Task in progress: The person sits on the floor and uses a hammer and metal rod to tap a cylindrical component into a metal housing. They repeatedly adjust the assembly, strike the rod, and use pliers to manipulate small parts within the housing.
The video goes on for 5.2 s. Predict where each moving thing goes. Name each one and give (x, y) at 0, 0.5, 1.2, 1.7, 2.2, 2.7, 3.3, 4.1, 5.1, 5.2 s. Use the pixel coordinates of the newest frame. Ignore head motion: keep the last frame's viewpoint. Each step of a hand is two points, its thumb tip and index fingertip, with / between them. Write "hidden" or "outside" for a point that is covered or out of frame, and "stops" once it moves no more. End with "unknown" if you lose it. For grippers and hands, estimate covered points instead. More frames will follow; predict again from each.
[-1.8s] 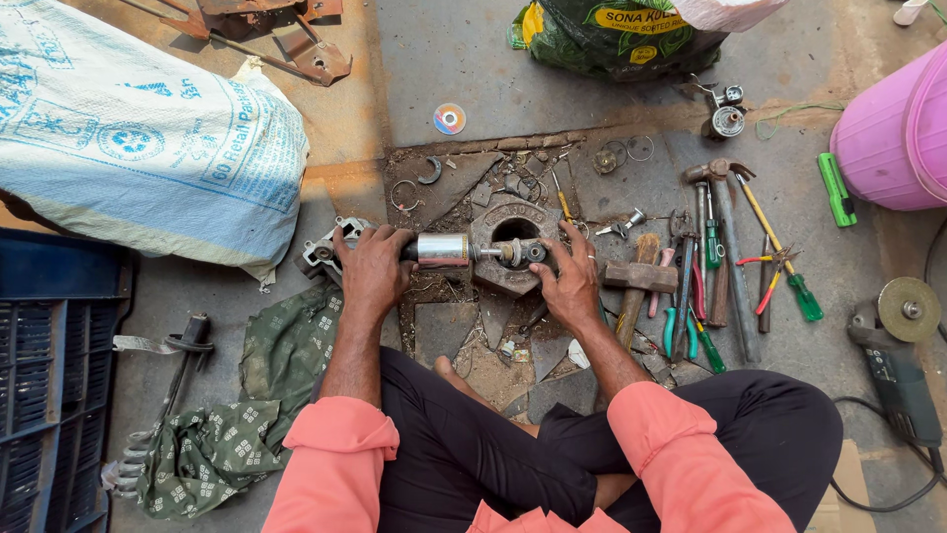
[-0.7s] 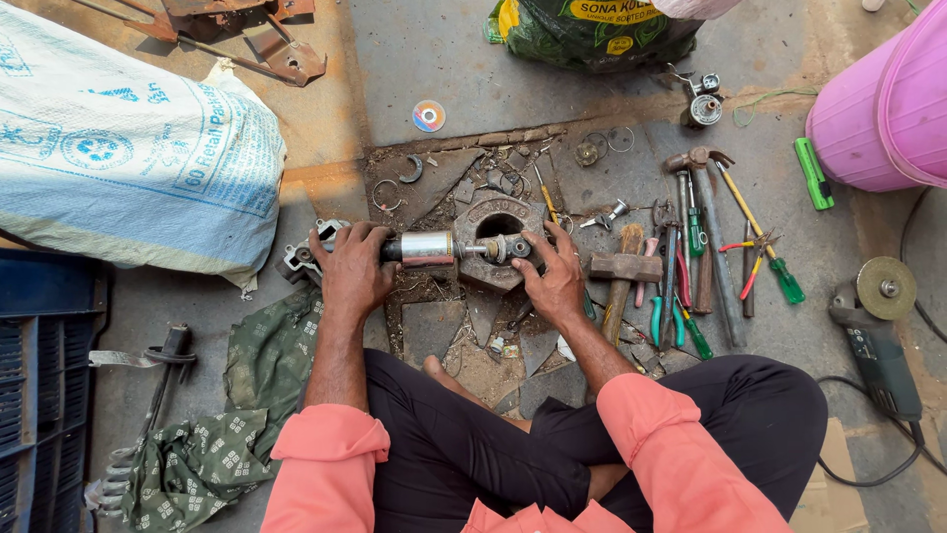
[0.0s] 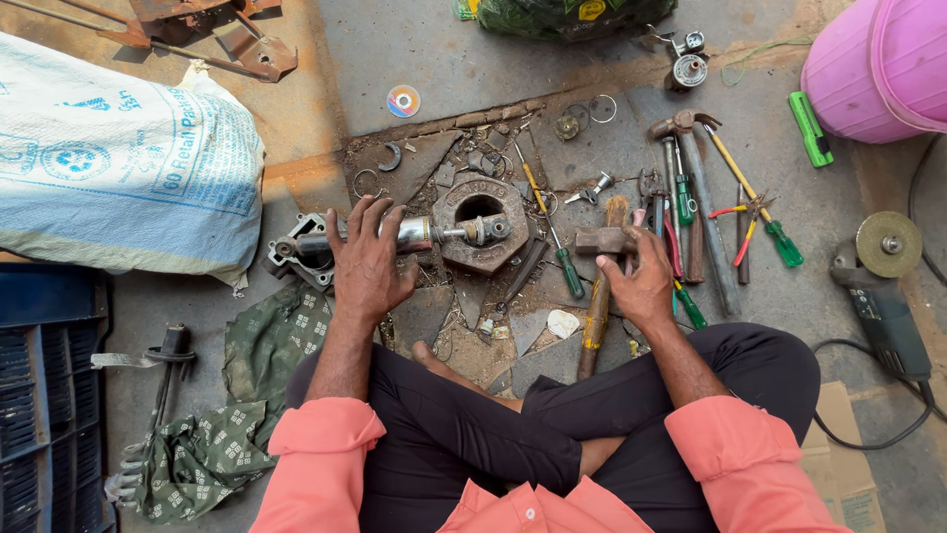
long metal rod with bolt head: (673, 192) (673, 192) (673, 192) (673, 192) (673, 192) (673, 192) (572, 184) (428, 172) (458, 167) (470, 168)
left hand: (410, 266)/(397, 208) (523, 332)/(531, 299) (546, 344)/(542, 319) (538, 349)/(530, 321) (539, 348)/(531, 319) (547, 350)/(542, 319) (546, 334)/(541, 308) (472, 178)/(477, 174) (501, 183)/(505, 175) (507, 186)/(507, 173)
right hand: (599, 258)/(624, 225) (725, 230)/(744, 219) (669, 267)/(693, 268) (681, 260)/(705, 261) (687, 261)/(711, 258) (703, 210)/(712, 206) (673, 146)/(674, 147) (618, 225)/(628, 199) (598, 259)/(611, 248) (598, 259)/(612, 247)

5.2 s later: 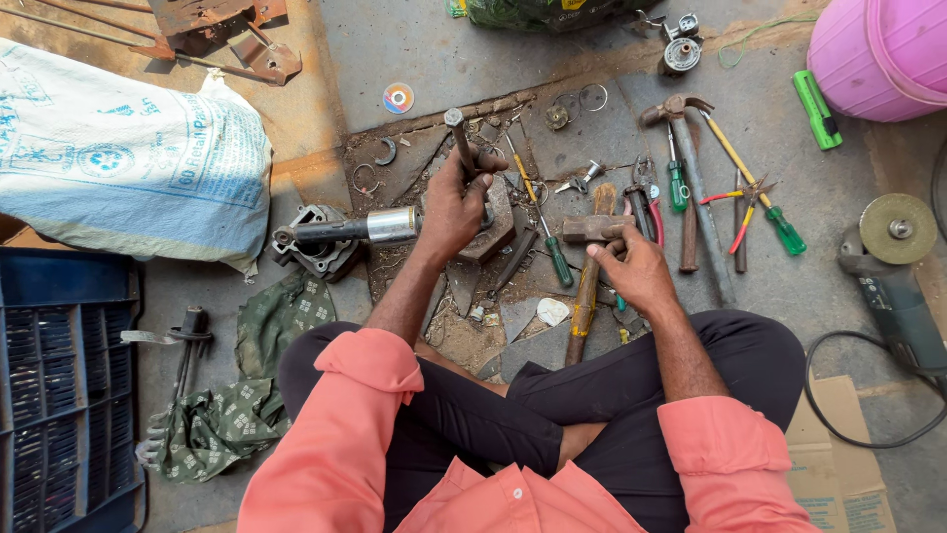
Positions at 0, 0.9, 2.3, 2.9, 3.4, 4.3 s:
wooden-handled sledgehammer: (595, 255) (588, 257) (585, 246) (488, 242) (567, 252) (578, 273)
long metal rod with bolt head: (469, 160) (481, 166) (518, 178) (503, 214) (488, 172) (424, 201)
left hand: (485, 175)/(485, 161) (483, 193)/(484, 180) (497, 201)/(495, 191) (481, 220)/(489, 191) (481, 188)/(469, 179) (428, 197)/(426, 193)
right hand: (588, 249)/(605, 237) (587, 257)/(608, 248) (602, 295)/(646, 205) (546, 267)/(553, 180) (568, 283)/(583, 251) (567, 291)/(578, 291)

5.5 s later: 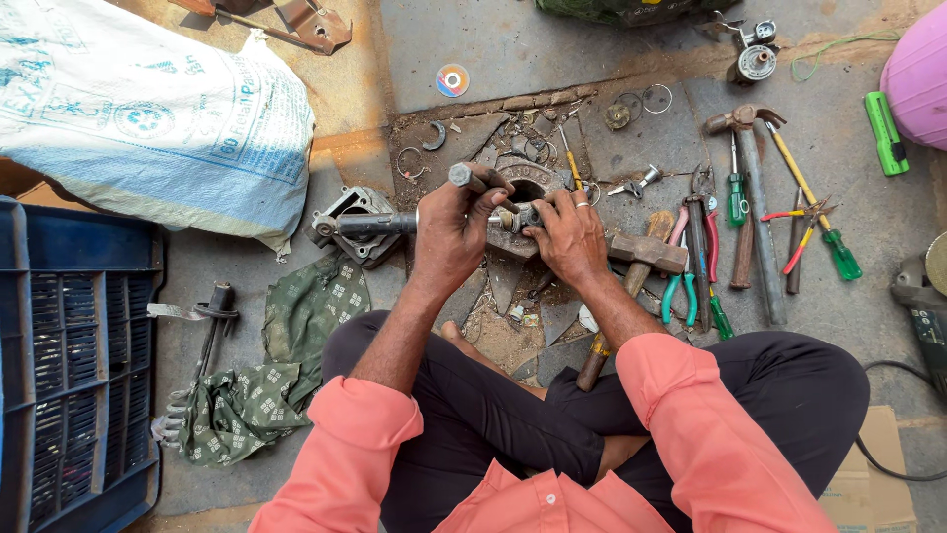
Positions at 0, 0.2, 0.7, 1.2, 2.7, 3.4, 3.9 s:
wooden-handled sledgehammer: (638, 275) (638, 275) (638, 275) (638, 275) (656, 202) (690, 199) (698, 217)
long metal rod with bolt head: (485, 192) (507, 186) (528, 181) (540, 180) (550, 182) (548, 147) (551, 155)
left hand: (500, 194)/(499, 189) (527, 192)/(522, 184) (542, 188)/(537, 179) (553, 190)/(547, 179) (560, 198)/(556, 187) (566, 165)/(551, 156) (568, 168)/(552, 156)
right hand: (526, 237)/(536, 207) (527, 235)/(537, 203) (529, 233)/(538, 204) (547, 251)/(571, 212) (640, 274)/(671, 221) (664, 267)/(675, 251) (673, 283)/(688, 266)

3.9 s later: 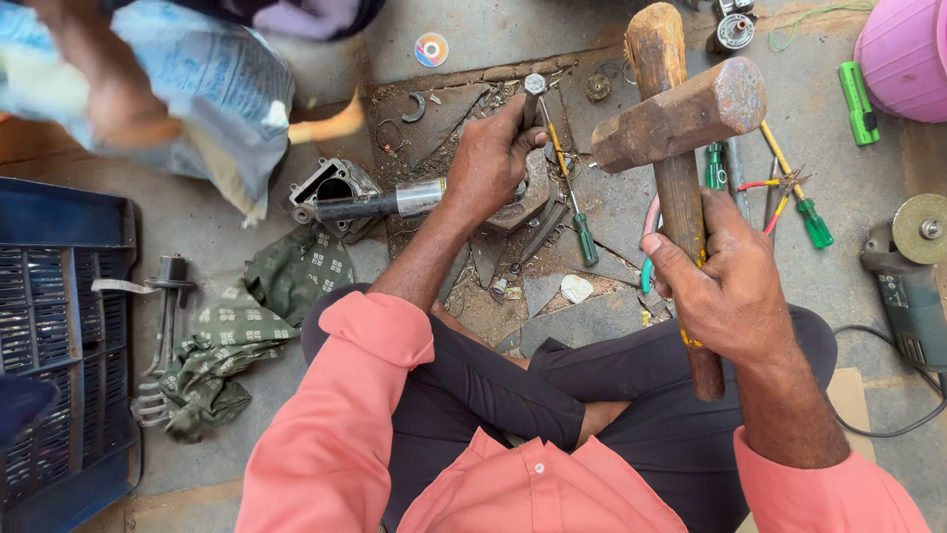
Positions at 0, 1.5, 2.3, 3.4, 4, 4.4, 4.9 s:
wooden-handled sledgehammer: (676, 175) (645, 105) (648, 123) (752, 76) (702, 68) (643, 107) (669, 190)
long metal rod with bolt head: (528, 114) (527, 129) (522, 131) (533, 129) (520, 122) (505, 116) (505, 108)
left hand: (546, 128)/(530, 115) (538, 140)/(529, 128) (536, 137)/(531, 120) (544, 143)/(532, 134) (535, 136)/(521, 128) (519, 133)/(509, 127) (523, 116)/(513, 109)
right hand: (652, 240)/(666, 223) (622, 188)/(643, 121) (632, 198)/(655, 135) (692, 154)/(733, 78) (655, 145)/(702, 41) (620, 177)/(637, 134) (648, 242)/(658, 213)

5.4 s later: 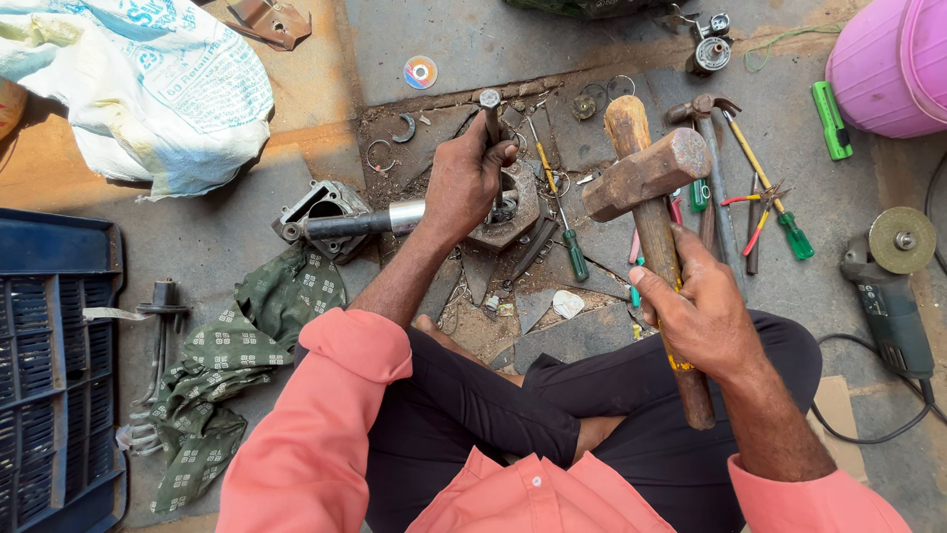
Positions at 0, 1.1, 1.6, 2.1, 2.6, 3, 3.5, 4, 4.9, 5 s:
wooden-handled sledgehammer: (654, 225) (614, 248) stops
long metal rod with bolt head: (491, 133) (495, 139) (510, 135) (506, 127) (515, 139) (525, 183) (578, 201) (589, 196) (577, 195) (580, 194)
left hand: (513, 142)/(504, 140) (509, 151)/(501, 145) (524, 148)/(504, 143) (525, 143)/(507, 140) (534, 152)/(519, 137) (492, 198)/(468, 130) (392, 253)/(377, 218) (363, 246)/(352, 210) stops
right hand: (636, 271)/(644, 241) (596, 267)/(621, 262) (404, 248)/(400, 197) (423, 242)/(425, 207) (479, 223)/(490, 208) (507, 189)/(514, 187) (547, 203)/(548, 197) (545, 199)/(544, 193) (534, 199)/(536, 192) (534, 198)/(535, 191)

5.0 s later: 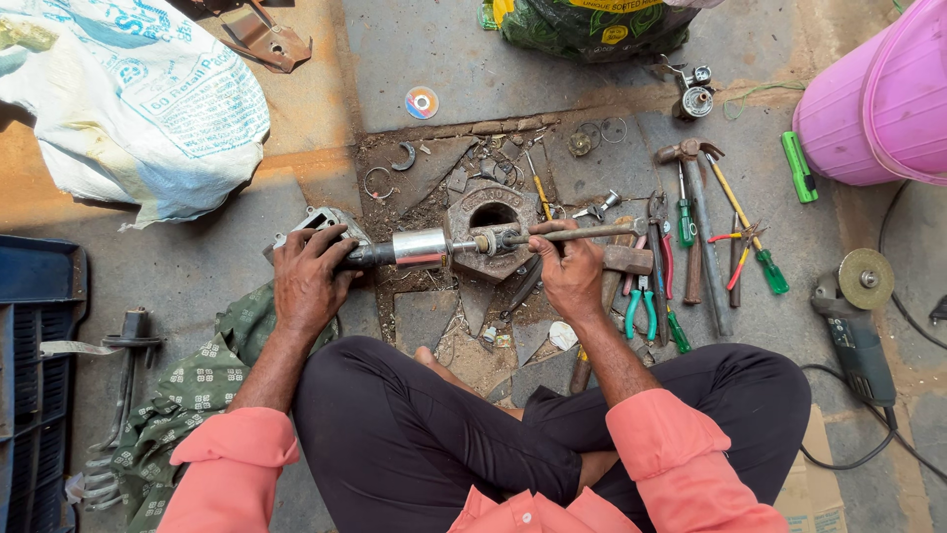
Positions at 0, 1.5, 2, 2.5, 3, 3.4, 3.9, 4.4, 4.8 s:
shock absorber with silver sleeve: (405, 249) (489, 288) stops
wooden-handled sledgehammer: (614, 277) (609, 272) (612, 272) (711, 271) (713, 229) (673, 264) (687, 254) (676, 269) (654, 265)
long metal rod with bolt head: (577, 234) (555, 202) (564, 210) (553, 215) (542, 216) (544, 213) (547, 209) (558, 230) (563, 246)
left hand: (358, 276)/(351, 242) (568, 217)/(567, 207) (573, 221)/(576, 214) (559, 220)/(565, 216) (558, 218)/(565, 213) (563, 220)/(574, 209) (559, 224)/(569, 206) (549, 246)/(574, 216) (555, 254)/(564, 238)
right hand: (534, 237)/(534, 231) (580, 280)/(619, 266) (596, 273)/(589, 276) (676, 305)/(689, 275) (674, 267)/(689, 229) (641, 294)/(668, 232) (659, 301)/(688, 231) (648, 315)/(672, 260) (623, 271)/(630, 272)

